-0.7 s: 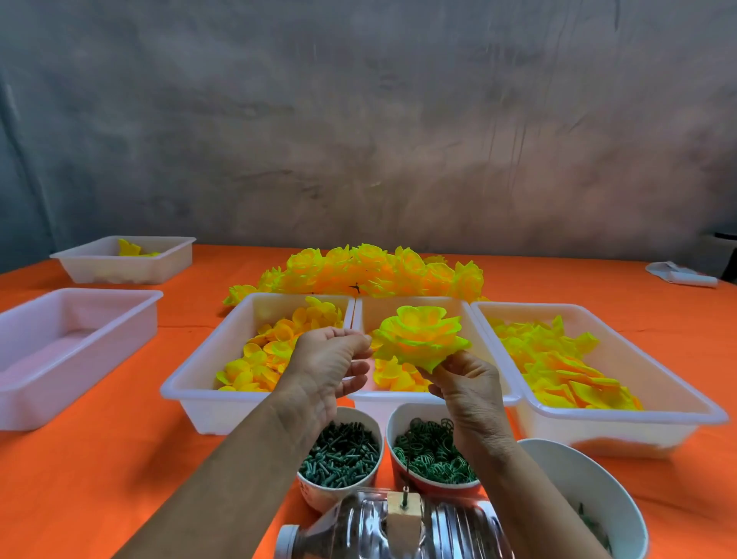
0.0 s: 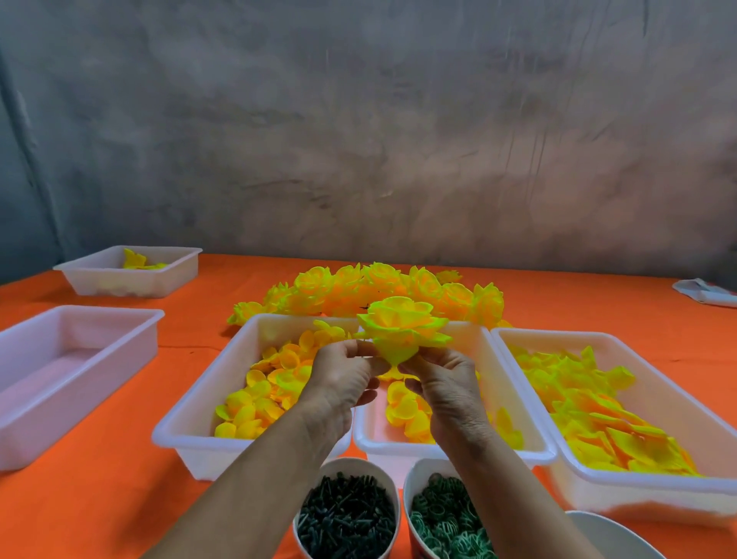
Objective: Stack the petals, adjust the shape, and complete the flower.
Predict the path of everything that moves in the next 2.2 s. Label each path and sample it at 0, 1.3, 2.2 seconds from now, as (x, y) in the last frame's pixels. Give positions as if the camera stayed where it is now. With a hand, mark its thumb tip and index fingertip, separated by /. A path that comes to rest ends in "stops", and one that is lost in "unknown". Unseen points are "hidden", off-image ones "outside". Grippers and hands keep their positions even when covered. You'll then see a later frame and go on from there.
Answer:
yellow artificial flower: (402, 326) (330, 280) (290, 287)
left hand: (395, 355)/(388, 347) (339, 301)/(338, 298) (282, 282)/(283, 280)
right hand: (391, 351)/(395, 347) (365, 335)/(364, 326) (365, 349)/(361, 342)

